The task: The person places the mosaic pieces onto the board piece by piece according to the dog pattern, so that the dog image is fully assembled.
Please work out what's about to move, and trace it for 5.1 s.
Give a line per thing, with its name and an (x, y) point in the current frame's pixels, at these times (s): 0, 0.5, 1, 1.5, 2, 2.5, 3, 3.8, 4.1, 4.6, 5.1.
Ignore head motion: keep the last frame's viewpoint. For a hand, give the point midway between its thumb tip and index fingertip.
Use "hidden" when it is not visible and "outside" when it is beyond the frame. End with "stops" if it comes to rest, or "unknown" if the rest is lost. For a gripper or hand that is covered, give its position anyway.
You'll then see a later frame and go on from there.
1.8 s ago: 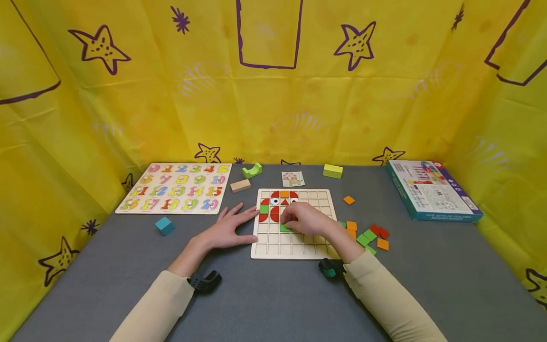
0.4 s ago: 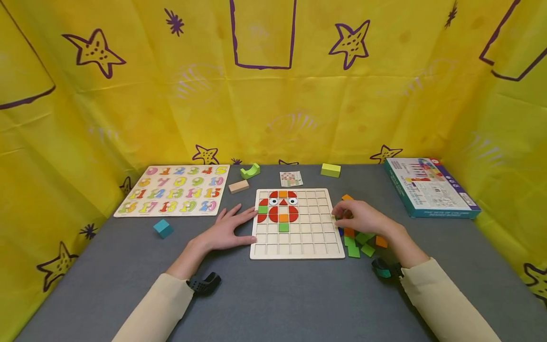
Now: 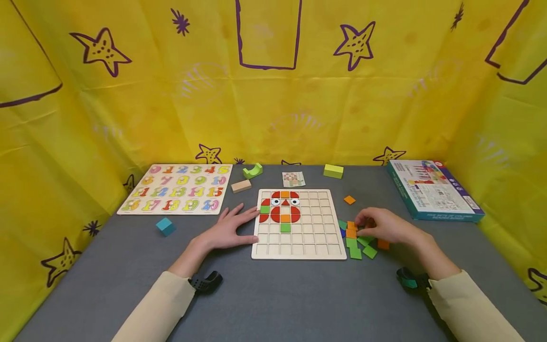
green square tile: hidden (370, 234) (372, 229) (339, 221) (295, 232) (285, 237) stops
right hand: (354, 233) (366, 238) (366, 227) (333, 220) (291, 231) (280, 237) (283, 235) (332, 230) (350, 235) (357, 242) (358, 239)

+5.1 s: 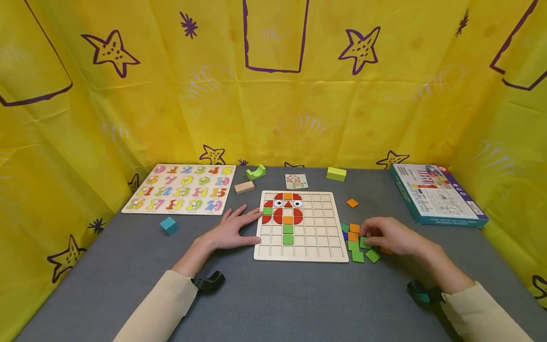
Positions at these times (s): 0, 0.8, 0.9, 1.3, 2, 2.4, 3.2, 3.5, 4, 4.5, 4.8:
green square tile: (365, 242) (323, 233) (314, 234) (289, 244) (288, 250) stops
right hand: (361, 242) (319, 232) (310, 233) (285, 244) (286, 247) (309, 232) (345, 225) (350, 227) stops

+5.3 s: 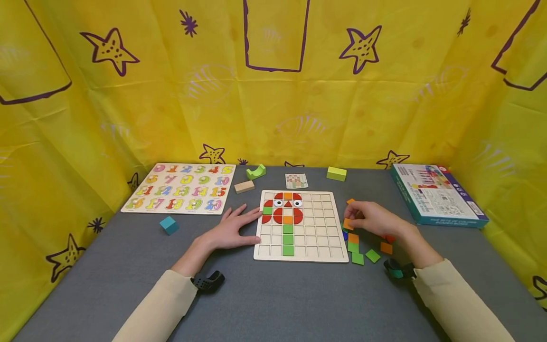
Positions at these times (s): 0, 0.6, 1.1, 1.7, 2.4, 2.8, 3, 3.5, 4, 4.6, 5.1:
orange square tile: (349, 224) (309, 226) (299, 229) stops
orange square tile: (351, 201) (351, 201) (351, 201) (351, 201) (351, 202) (351, 202) (352, 202) (341, 205) (310, 228) (299, 239) (299, 239)
right hand: (345, 224) (305, 226) (294, 229) (301, 222) (340, 198) (347, 201) (348, 203) (335, 206) (306, 228) (295, 241) (303, 233)

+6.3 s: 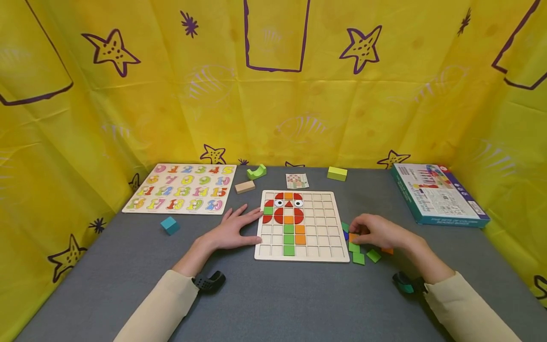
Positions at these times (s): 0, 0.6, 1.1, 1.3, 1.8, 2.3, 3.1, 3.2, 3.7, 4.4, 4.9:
orange square tile: (354, 237) (350, 232) (322, 225) (315, 226) (310, 229) stops
orange square tile: (388, 250) (388, 250) (388, 250) (388, 250) (388, 250) (388, 250) (388, 250) (388, 250) (387, 247) (369, 238) (332, 231)
right hand: (349, 240) (346, 231) (319, 224) (311, 225) (305, 230) (317, 225) (368, 237) (373, 241) (383, 250) (365, 237) (328, 230)

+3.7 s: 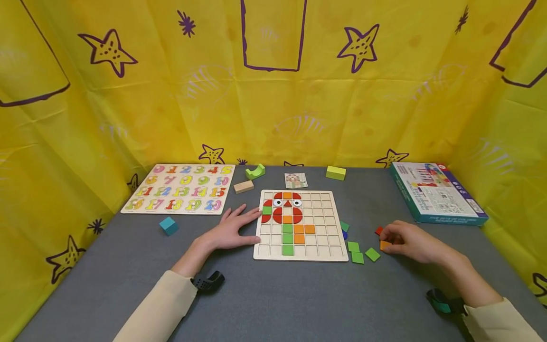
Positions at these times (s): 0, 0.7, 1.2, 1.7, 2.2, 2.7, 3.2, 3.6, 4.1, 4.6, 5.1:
orange square tile: (385, 246) (367, 237) (331, 230) (311, 237) stops
right hand: (381, 249) (364, 237) (327, 230) (307, 237) (309, 238) (330, 219) (340, 223) (341, 227) (344, 226) stops

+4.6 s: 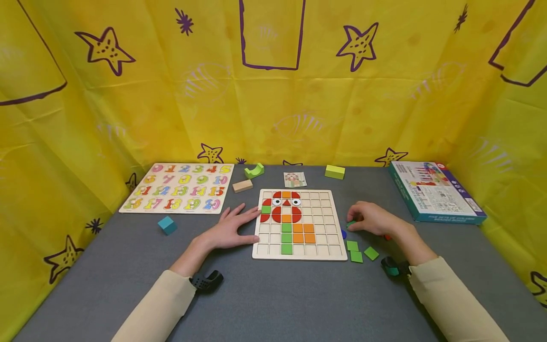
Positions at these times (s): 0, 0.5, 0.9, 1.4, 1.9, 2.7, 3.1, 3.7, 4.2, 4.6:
teal quarter-circle tile: (350, 224) (349, 223) (339, 221) (326, 224) (319, 228) (319, 229) (319, 229) (319, 229) (319, 229) hidden
green square tile: (352, 245) (352, 245) (352, 245) (352, 245) (352, 245) (352, 245) (352, 245) (352, 245) (332, 239) (320, 237)
right hand: (347, 228) (346, 226) (337, 221) (321, 225) (315, 229) (336, 233) (347, 244) (347, 245) (327, 238) (316, 238)

